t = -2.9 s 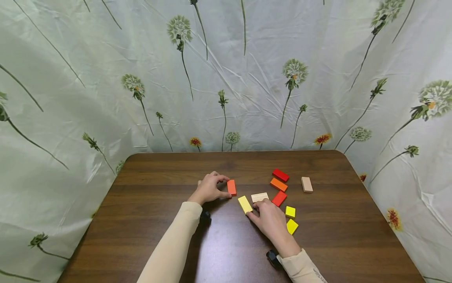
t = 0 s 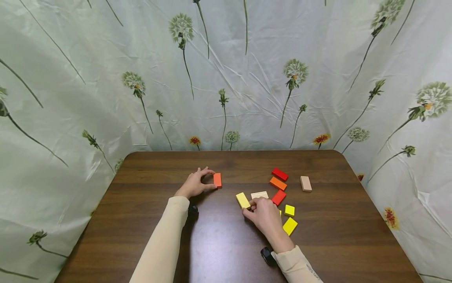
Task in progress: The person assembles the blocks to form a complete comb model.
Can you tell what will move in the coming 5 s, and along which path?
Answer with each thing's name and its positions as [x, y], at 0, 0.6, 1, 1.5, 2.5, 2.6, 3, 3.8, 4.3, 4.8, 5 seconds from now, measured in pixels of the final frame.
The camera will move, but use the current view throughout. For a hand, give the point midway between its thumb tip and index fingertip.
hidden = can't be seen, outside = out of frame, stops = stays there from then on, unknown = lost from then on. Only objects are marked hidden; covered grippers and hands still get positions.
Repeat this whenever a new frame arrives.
pale yellow rectangular block: [243, 200] [235, 199] [229, 199] [223, 199] [218, 198] [217, 198] [217, 198] [216, 198] stops
right hand: [245, 210] [237, 209] [231, 208] [224, 208] [218, 209] [217, 209] [218, 206] [217, 206] [215, 205] stops

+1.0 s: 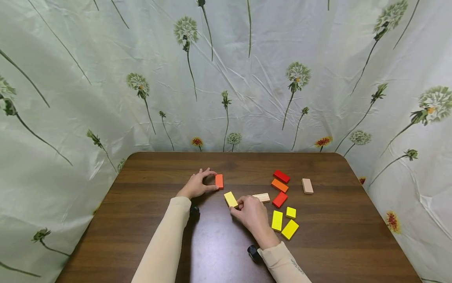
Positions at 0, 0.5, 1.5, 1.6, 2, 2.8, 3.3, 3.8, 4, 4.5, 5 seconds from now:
pale yellow rectangular block: [231, 200] [225, 200] [220, 199] [219, 199] [219, 199] [217, 199] [217, 197] stops
right hand: [232, 209] [226, 209] [219, 210] [219, 210] [220, 207] [218, 207] [217, 206] stops

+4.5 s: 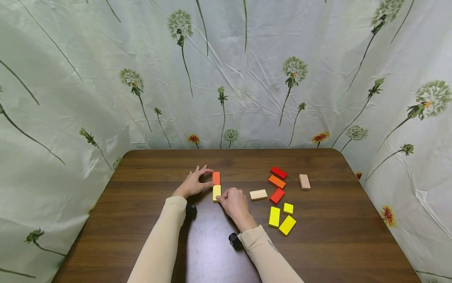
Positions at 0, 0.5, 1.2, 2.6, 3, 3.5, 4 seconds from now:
right hand: [217, 200] [217, 201] [217, 201] [259, 189] [274, 189] [278, 197] [278, 198]

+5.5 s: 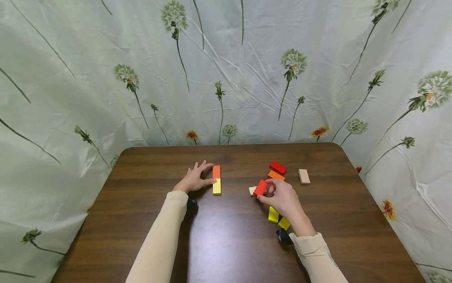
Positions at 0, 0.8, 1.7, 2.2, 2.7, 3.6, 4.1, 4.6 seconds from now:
red rectangular block: [261, 188] [235, 201] [223, 206] [220, 205] [218, 205] stops
right hand: [261, 192] [236, 204] [223, 208] [220, 206] [217, 206] stops

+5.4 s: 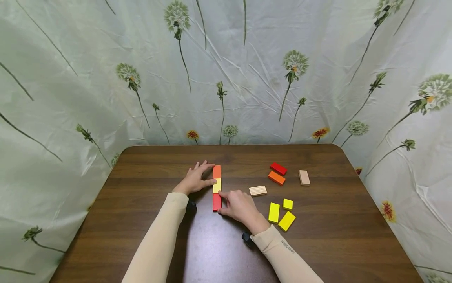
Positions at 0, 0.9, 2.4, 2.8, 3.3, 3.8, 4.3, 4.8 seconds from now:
right hand: [216, 203] [216, 204] [217, 202] [217, 202] [227, 200] [277, 195] [295, 203] [291, 203]

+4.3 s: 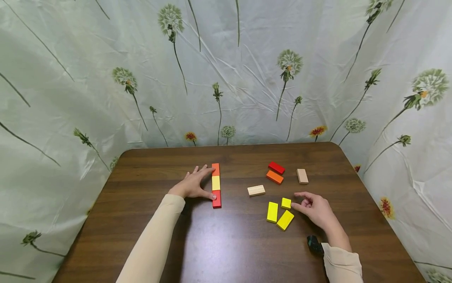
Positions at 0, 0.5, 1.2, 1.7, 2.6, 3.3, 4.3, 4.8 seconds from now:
small yellow cube: [286, 203] [284, 202] [285, 200] [284, 198] [278, 194] [227, 215] [217, 209] [217, 209]
right hand: [292, 202] [289, 202] [288, 202] [287, 203] [281, 199] [229, 219] [220, 215] [216, 210]

